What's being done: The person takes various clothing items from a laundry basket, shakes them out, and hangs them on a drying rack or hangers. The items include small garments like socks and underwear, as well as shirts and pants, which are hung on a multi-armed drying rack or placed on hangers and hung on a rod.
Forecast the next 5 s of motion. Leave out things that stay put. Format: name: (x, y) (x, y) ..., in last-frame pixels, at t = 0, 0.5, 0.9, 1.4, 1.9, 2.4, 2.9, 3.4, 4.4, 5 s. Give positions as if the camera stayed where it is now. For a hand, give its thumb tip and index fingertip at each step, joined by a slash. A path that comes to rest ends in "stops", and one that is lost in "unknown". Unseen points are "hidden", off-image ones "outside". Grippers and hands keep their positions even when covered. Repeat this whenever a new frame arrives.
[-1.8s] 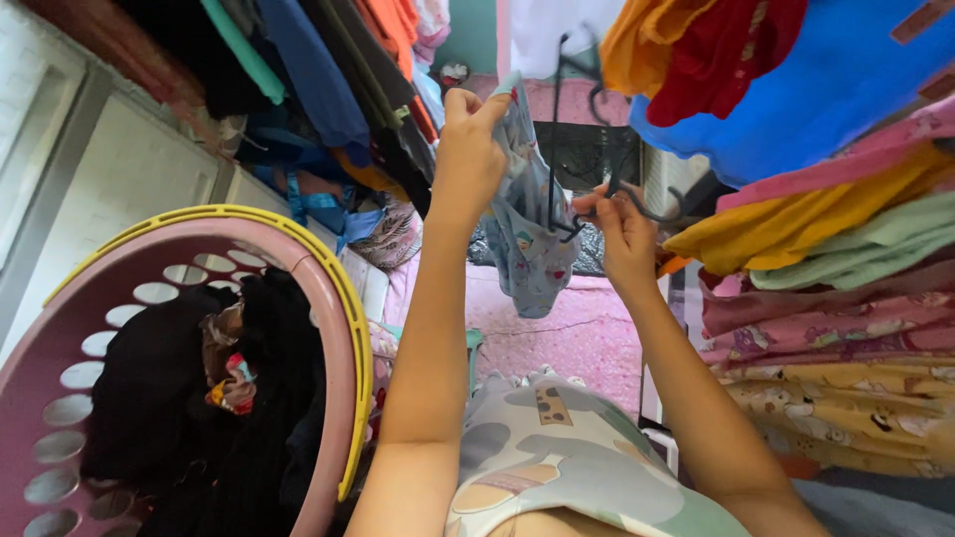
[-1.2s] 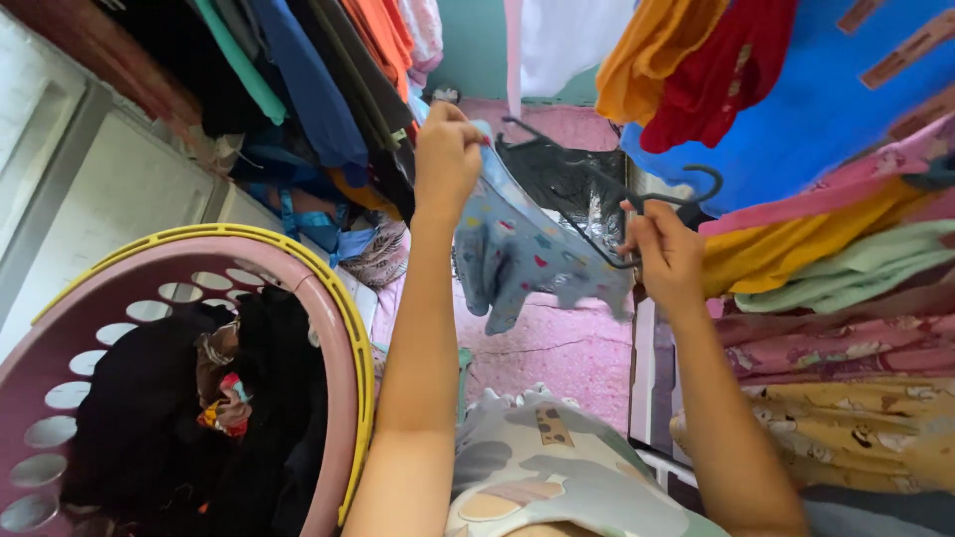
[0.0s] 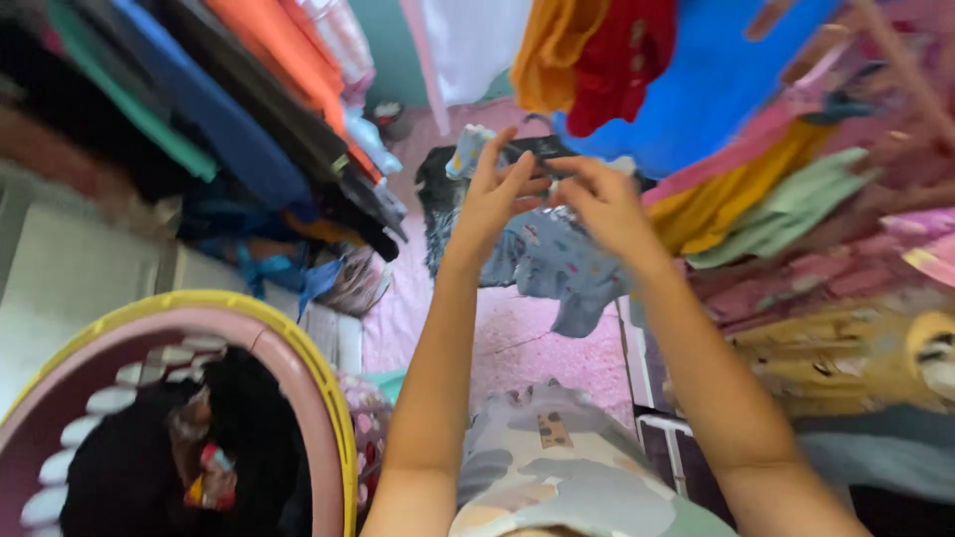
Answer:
light blue patterned child's shirt: (555, 261) (567, 300) (629, 408) (739, 491) (703, 473) (649, 404) (622, 394) (722, 390) (871, 402) (779, 307)
dark gray plastic hanger: (545, 161) (579, 199) (642, 256) (748, 325) (733, 326) (690, 320) (727, 261) (954, 94) outside outside
pink oval clip hanger: (851, 37) (851, 37) (851, 37) (851, 37) outside outside outside outside outside outside
left hand: (524, 157)/(513, 131) (575, 169)/(558, 130) (687, 255)/(668, 212) (859, 241)/(886, 225) (877, 141)/(872, 125) (677, 23)/(671, 19) outside outside outside outside
right hand: (562, 185)/(548, 165) (607, 315)/(613, 262) (690, 370)/(693, 326) (838, 449)/(806, 417) (810, 444)/(778, 409) (723, 409)/(730, 392) (719, 367)/(752, 296) (941, 212)/outside outside outside

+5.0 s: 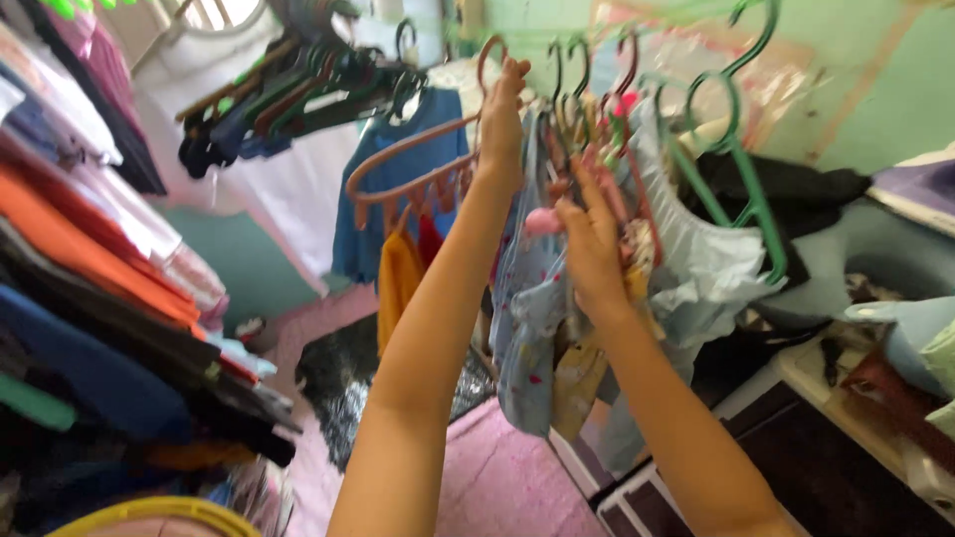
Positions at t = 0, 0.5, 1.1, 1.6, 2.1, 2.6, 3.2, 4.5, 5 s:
light blue patterned child's shirt: (527, 306) (522, 293) (471, 303) stops
dark gray plastic hanger: (555, 134) (547, 135) (502, 140) hidden hidden hidden hidden hidden hidden
pink oval clip hanger: (433, 164) (407, 136) (472, 182) hidden hidden hidden hidden hidden hidden
left hand: (511, 71)/(529, 70) (476, 108)/(439, 91) (519, 191)/(501, 167) (468, 364)/(464, 343) outside outside outside outside outside
right hand: (561, 207)/(572, 163) (576, 205)/(578, 161) (561, 215)/(567, 175) (479, 389)/(479, 355) outside outside outside outside (105, 491)/(91, 530)

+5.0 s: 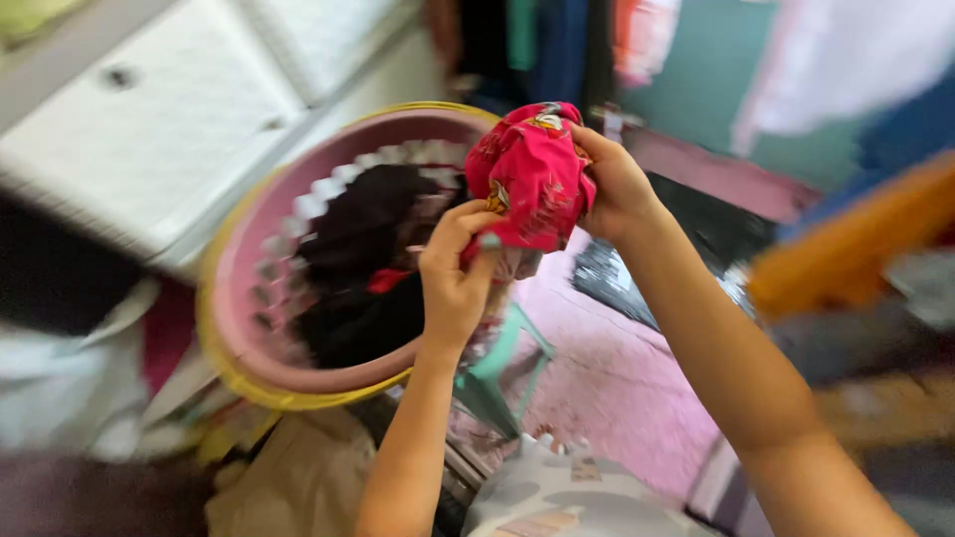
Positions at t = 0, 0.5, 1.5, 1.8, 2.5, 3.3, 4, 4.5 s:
red cartoon-print underwear: (530, 179) (678, 334) (942, 210) outside outside outside stops
left hand: (502, 241)/(505, 217) (733, 273)/(729, 255) outside outside outside (844, 262)/(848, 234) (412, 230)/(422, 216) (416, 246)/(417, 245)
right hand: (567, 130)/(543, 146) (924, 188)/(929, 185) outside outside outside (863, 201)/(887, 173) (418, 213)/(411, 183) (436, 256)/(427, 233)

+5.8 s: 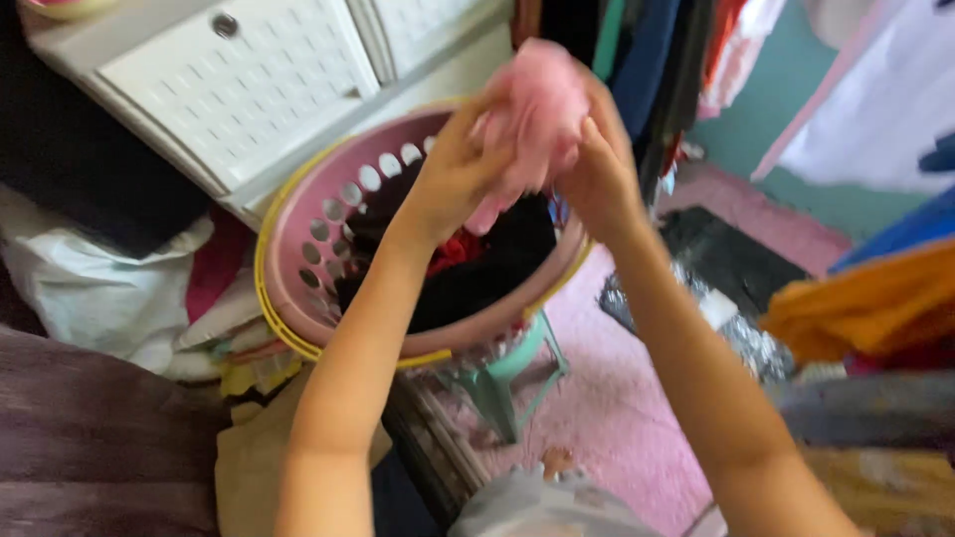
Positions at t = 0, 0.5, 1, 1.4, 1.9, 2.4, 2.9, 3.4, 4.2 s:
light pink underwear: (530, 127) (761, 258) (718, 300) (744, 289) (813, 260) (765, 240) (828, 181) (730, 348) outside
left hand: (520, 148)/(519, 99) (740, 179)/(747, 151) (736, 232)/(749, 231) (707, 254)/(713, 248) (715, 279)/(738, 291) (705, 239)/(684, 193) (707, 211)/(689, 201) (724, 267)/(714, 261) outside
right hand: (575, 129)/(570, 74) (870, 215)/(843, 233) (808, 315)/(796, 303) (823, 279)/(789, 264) (912, 261)/(901, 237) (773, 276)/(778, 263) (741, 248)/(763, 259) (795, 258)/(795, 273) outside

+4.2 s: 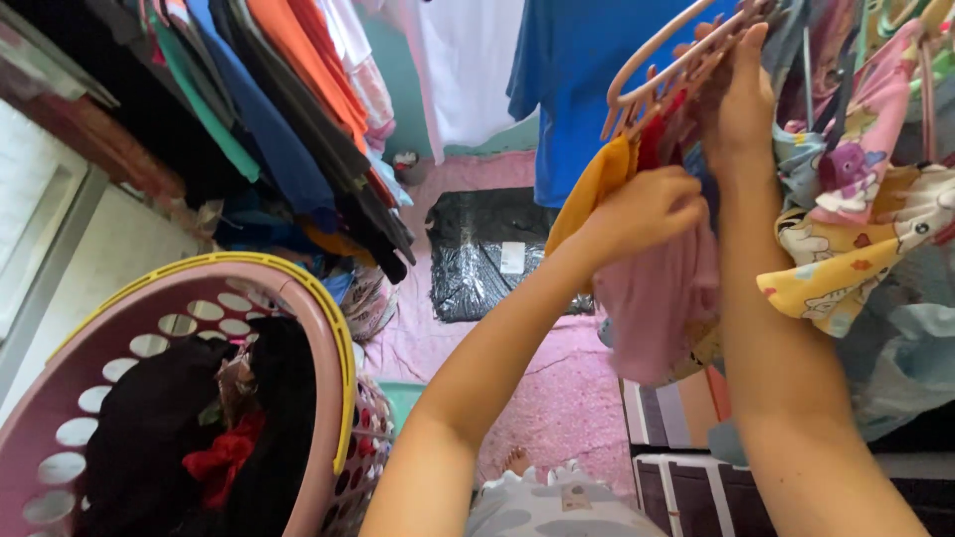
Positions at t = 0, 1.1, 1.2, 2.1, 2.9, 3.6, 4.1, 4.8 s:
pink oval clip hanger: (686, 60) (664, 5) (658, 9) (657, 79) stops
light pink underwear: (657, 291) (659, 144) (646, 147) (668, 159) stops
dark red underwear: (224, 459) (224, 459) (224, 459) (224, 459) (224, 459) (175, 477) (118, 478) (77, 268)
left hand: (694, 203)/(691, 212) (649, 77)/(646, 81) (635, 78)/(622, 66) (587, 192)/(575, 170) (174, 482)/(154, 447) (110, 476)/(116, 463) outside outside
right hand: (760, 29)/(704, 26) (695, 14)/(686, 25) (689, 18)/(681, 22) (651, 220)/(666, 197) (192, 480)/(155, 421) (213, 499)/(188, 434) (200, 410)/(182, 405) (152, 137)/(167, 161)

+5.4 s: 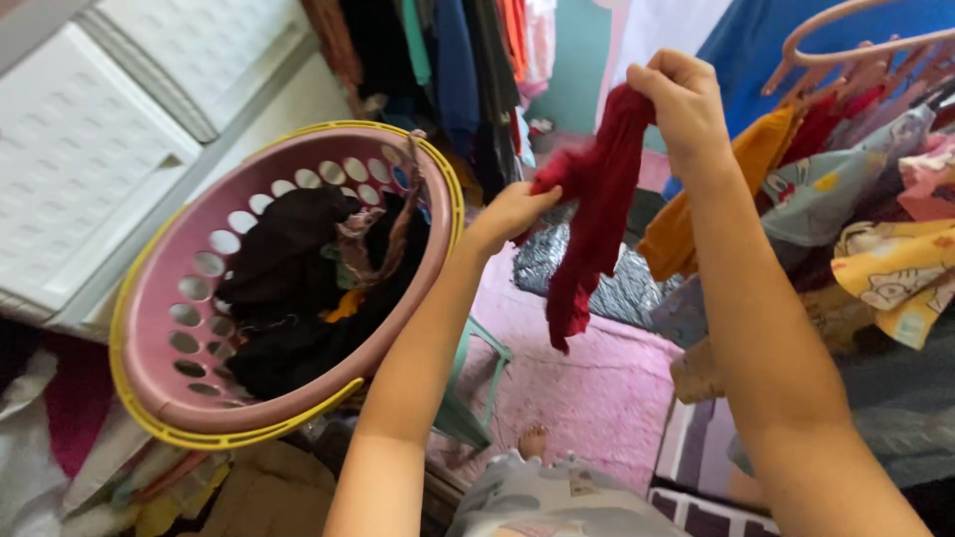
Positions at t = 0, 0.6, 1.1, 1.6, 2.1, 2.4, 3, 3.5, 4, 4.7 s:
dark red underwear: (594, 201) (572, 264) (572, 255) (591, 276) (563, 277) (555, 245) (576, 251) (555, 258) (574, 221) (570, 232)
left hand: (559, 190)/(553, 203) (566, 185)/(562, 182) (587, 203)/(563, 191) (585, 209)/(585, 214) (576, 183)/(582, 188) (558, 167)/(558, 162) (519, 237)/(541, 237) (516, 233)/(531, 215) (535, 254)/(546, 248) (489, 211)/(514, 196)
right hand: (624, 74)/(641, 100) (581, 206)/(595, 212) (630, 186)/(641, 202) (583, 200)/(605, 188) (582, 231)/(590, 193) (573, 255)/(568, 252) (581, 214)/(588, 169) (605, 247)/(591, 248) (630, 182)/(595, 177) (655, 230)/(628, 214)

